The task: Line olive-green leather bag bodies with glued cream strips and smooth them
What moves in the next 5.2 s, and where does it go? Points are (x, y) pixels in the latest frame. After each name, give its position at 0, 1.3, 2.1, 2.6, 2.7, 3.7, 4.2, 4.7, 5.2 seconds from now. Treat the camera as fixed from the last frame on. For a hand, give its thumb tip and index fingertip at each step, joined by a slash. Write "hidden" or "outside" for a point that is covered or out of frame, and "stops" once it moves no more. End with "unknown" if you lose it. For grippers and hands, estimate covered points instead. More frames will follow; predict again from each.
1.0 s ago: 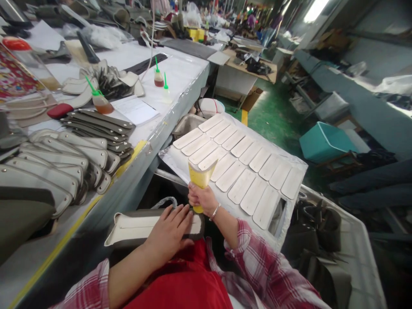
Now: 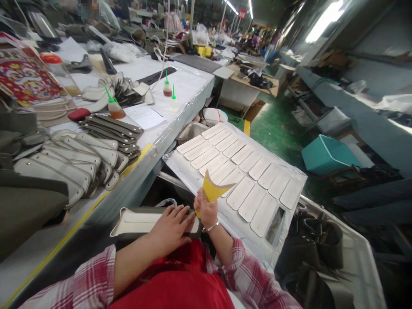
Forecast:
yellow plastic scraper tool: (210, 192) (132, 173) (122, 180) (126, 181) (128, 181) (145, 185) (159, 206) (140, 211) (149, 211)
olive-green bag body with cream strip: (149, 223) (148, 220) (159, 222) (159, 224) (159, 224) (153, 226) (151, 225) stops
left hand: (192, 239)/(196, 214) (98, 205)/(125, 200) (112, 209)/(128, 222) (115, 208)/(124, 224) (114, 208)/(124, 224) (119, 203)/(130, 214) (111, 196)/(133, 200) (110, 202)/(127, 206) (101, 210)/(119, 211)
right hand: (203, 189)/(199, 194) (106, 199)/(124, 196) (114, 212)/(119, 210) (113, 213)/(121, 210) (109, 214)/(121, 210) (109, 209)/(128, 208) (132, 206)/(141, 203) (110, 202)/(130, 201) (127, 199)/(139, 197)

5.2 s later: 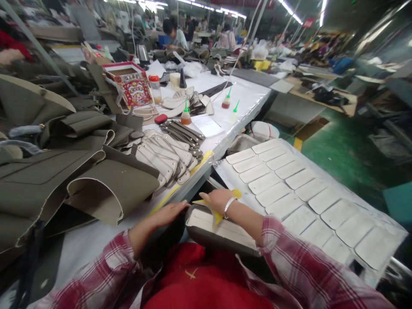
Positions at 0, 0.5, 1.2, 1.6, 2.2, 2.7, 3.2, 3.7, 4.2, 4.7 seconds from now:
yellow plastic scraper tool: (218, 215) (233, 272) (211, 283) (200, 268) (176, 248) (178, 246) (178, 246) (180, 240) (182, 241) (184, 241)
olive-green bag body with cream strip: (221, 232) (225, 234) (225, 238) (225, 236) (226, 232) (227, 230) (228, 230) (230, 228) stops
left hand: (187, 204)/(193, 208) (192, 217)/(196, 205) (190, 216)/(194, 208) (181, 206)/(197, 205) (184, 206)/(197, 205) (184, 205)/(198, 204) (192, 207)/(200, 204) (197, 207)/(203, 206) stops
right hand: (202, 200)/(206, 199) (225, 249)/(222, 249) (209, 261)/(206, 259) (202, 246)/(200, 250) (186, 235)/(181, 238) (189, 233)/(181, 239) (191, 229)/(182, 238) (193, 230)/(181, 240) (195, 229)/(182, 239) (197, 230)/(185, 242)

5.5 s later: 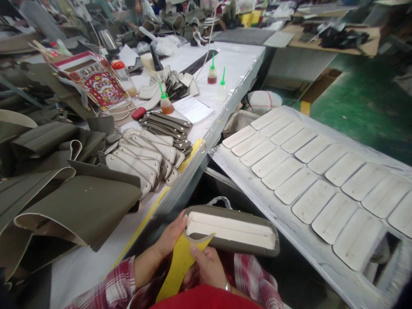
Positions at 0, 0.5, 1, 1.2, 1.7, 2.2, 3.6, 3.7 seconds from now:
yellow plastic scraper tool: (180, 262) (189, 266) (187, 274) (188, 274) (196, 248) (205, 271) (217, 291) (214, 287)
olive-green bag body with cream strip: (232, 231) (232, 232) (227, 235) (228, 234) (234, 231) (237, 237) (227, 240) (229, 241)
left hand: (189, 218)/(194, 211) (188, 218)/(193, 213) (183, 219)/(188, 215) (188, 217)/(190, 202) (197, 204)/(201, 208) (210, 216)/(207, 213) (178, 239)/(181, 214) (179, 238)/(182, 214)
right hand: (190, 243)/(181, 255) (195, 243)/(187, 252) (193, 239)/(176, 264) (195, 239)/(177, 269) (196, 232)/(182, 258) (200, 237)/(190, 267) (209, 264)/(204, 274) (208, 261)/(202, 271)

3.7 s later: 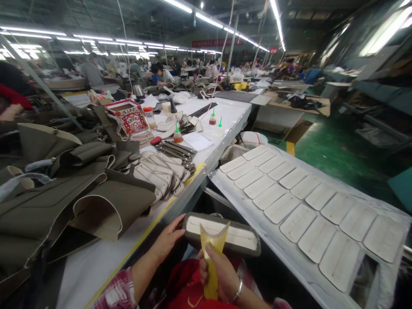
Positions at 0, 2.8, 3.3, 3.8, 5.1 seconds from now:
yellow plastic scraper tool: (211, 251) (102, 256) stops
olive-green bag body with cream strip: (222, 234) (223, 234) (223, 235) (223, 235) (217, 216)
olive-green base panel with metal studs: hidden hidden hidden (157, 165) (217, 230)
left hand: (185, 229)/(187, 214) (173, 197)/(167, 184) (155, 188)/(160, 190) (156, 162)/(158, 163) (191, 223)/(183, 230)
right hand: (207, 242)/(201, 255) (159, 265)/(168, 269) unknown

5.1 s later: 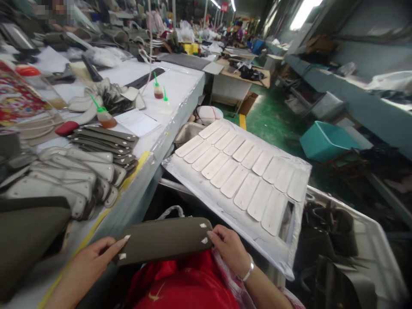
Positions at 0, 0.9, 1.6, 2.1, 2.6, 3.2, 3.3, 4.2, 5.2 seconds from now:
left hand: (128, 244)/(119, 254) (121, 236)/(113, 249) (119, 237)/(110, 251) (126, 240)/(114, 254) unknown
right hand: (212, 232)/(215, 243) (203, 232)/(210, 243) (202, 234)/(209, 246) (208, 234)/(213, 244) (213, 234)/(216, 244) (214, 233)/(219, 242) (214, 233)/(219, 242) (215, 231)/(219, 239) (212, 254)/(204, 224)

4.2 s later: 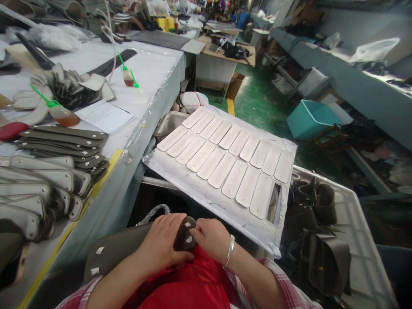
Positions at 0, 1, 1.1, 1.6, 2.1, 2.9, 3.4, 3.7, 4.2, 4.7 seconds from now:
olive-green bag body with cream strip: hidden hidden hidden (148, 227) (145, 223) hidden hidden (122, 225) (122, 276) hidden
olive-green base panel with metal studs: (138, 247) (132, 256) (134, 255) (137, 250) (138, 246) (137, 243) (131, 246) (130, 247) (131, 248) (128, 249)
left hand: (187, 247)/(186, 217) (177, 265)/(178, 223) (182, 261)/(182, 222) (182, 251)/(181, 220) (185, 241)/(182, 219) (75, 258)/(73, 271) (76, 253)/(76, 256) (80, 254)/(91, 237) (84, 255)/(99, 236) (85, 254)/(98, 237)
right hand: (193, 229)/(199, 237) (188, 256)/(180, 225) (188, 260)/(179, 225) (195, 229)/(198, 233) (192, 226)/(197, 234) (91, 286)/(99, 234) (84, 281)/(92, 237) (77, 281)/(89, 237) (148, 267)/(150, 219) (100, 289)/(117, 225)

